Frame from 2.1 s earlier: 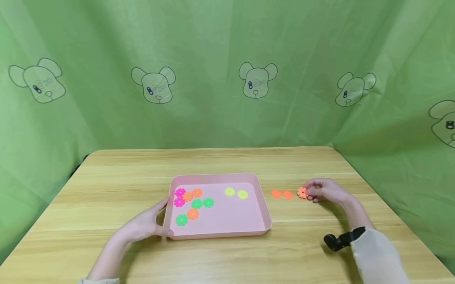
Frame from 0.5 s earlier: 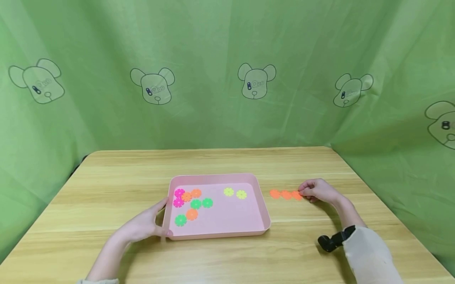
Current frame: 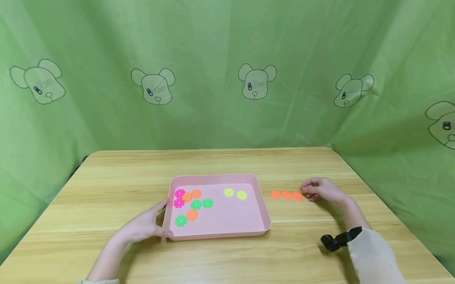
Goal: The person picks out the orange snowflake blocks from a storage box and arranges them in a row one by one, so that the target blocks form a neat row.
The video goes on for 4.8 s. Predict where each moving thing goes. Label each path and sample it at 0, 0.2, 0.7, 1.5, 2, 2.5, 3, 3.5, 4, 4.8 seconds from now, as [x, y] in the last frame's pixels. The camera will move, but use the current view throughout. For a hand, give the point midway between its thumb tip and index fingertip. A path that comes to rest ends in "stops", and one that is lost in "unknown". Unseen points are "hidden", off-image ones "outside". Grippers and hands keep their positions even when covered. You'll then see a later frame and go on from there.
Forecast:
right hand: [312, 187] [312, 183] [300, 173] [259, 169] [233, 172] [215, 179] [211, 187] [207, 191] [208, 196] [211, 198]

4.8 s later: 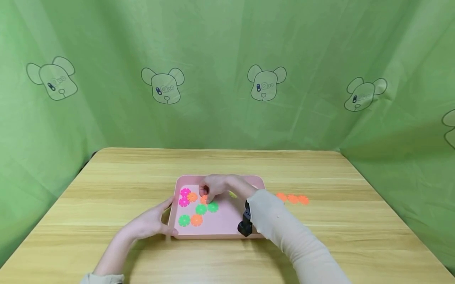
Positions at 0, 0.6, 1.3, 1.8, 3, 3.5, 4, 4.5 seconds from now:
orange snowflake block: [205, 199] [205, 196] [205, 190] [221, 185] [287, 186] [309, 191] [317, 198] [317, 198]
right hand: [217, 199] [216, 196] [217, 188] [233, 183] [299, 185] [320, 190] [329, 195] [326, 196]

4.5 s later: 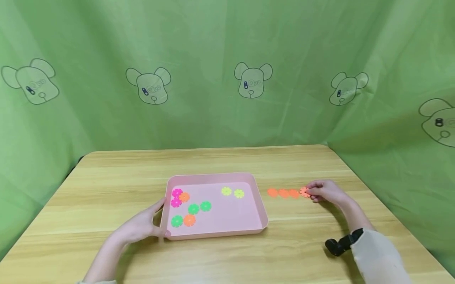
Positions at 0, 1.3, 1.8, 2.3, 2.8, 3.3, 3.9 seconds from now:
right hand: [315, 189] [314, 192] [315, 190] [308, 177] [271, 165] [238, 164] [210, 177]

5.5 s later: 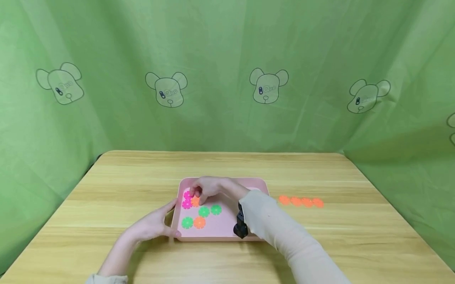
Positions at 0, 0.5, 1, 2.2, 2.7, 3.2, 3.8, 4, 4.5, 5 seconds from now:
orange snowflake block: [196, 202] [196, 202] [197, 200] [216, 192] [243, 187] [270, 188] [310, 190] [320, 193] [331, 199] [330, 202]
right hand: [208, 200] [210, 199] [211, 198] [229, 188] [256, 184] [282, 186] [323, 188] [333, 191] [344, 197] [342, 198]

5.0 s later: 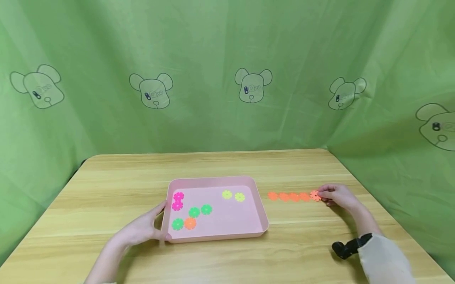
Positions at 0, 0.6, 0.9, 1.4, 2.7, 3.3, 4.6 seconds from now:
right hand: [326, 192] [327, 192] [327, 192] [322, 184] [250, 169] [217, 177] [196, 211]

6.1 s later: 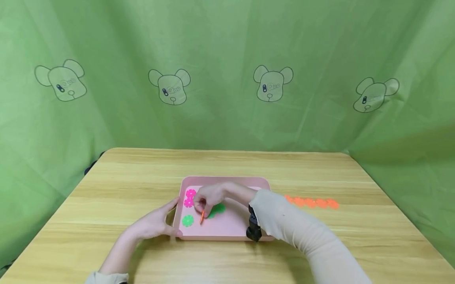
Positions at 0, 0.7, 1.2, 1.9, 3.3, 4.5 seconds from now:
orange snowflake block: [203, 217] [203, 206] [221, 188] [262, 182] [346, 197] [347, 203]
right hand: [216, 213] [218, 202] [235, 186] [276, 181] [360, 199] [358, 201]

